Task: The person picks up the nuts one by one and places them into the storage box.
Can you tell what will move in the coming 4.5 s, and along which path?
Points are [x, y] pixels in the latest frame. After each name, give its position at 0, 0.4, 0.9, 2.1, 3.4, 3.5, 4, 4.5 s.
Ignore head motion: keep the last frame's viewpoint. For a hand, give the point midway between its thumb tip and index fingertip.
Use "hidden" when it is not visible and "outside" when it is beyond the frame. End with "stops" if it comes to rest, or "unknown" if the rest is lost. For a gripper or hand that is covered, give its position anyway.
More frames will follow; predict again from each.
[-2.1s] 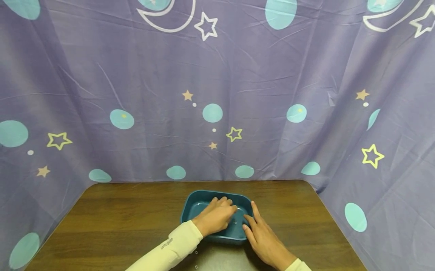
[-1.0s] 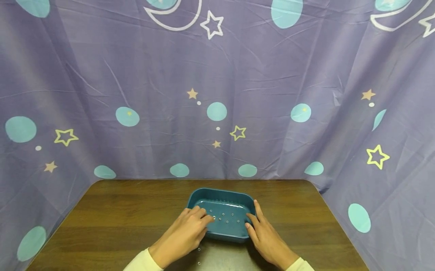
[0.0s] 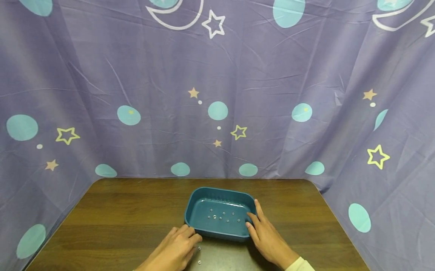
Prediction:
left hand: [193, 245] [196, 254] [202, 258] [204, 261] [200, 217] [200, 216] [202, 210] [203, 208]

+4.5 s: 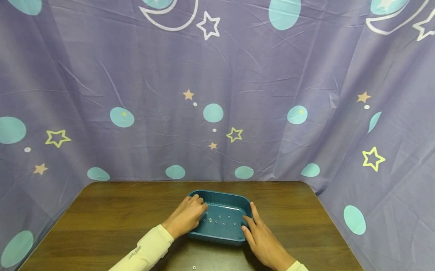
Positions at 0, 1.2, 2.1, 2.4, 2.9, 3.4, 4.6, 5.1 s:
left hand: [199, 211] [198, 215] [199, 245] [195, 253] [189, 259] [191, 267] [191, 261] [193, 261]

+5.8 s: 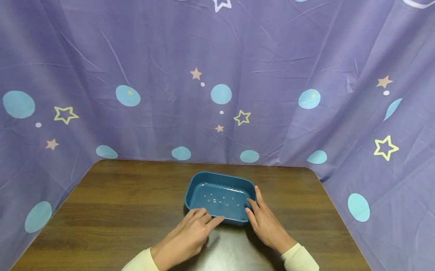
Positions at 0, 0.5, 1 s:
left hand: [210, 226] [220, 201] [226, 195]

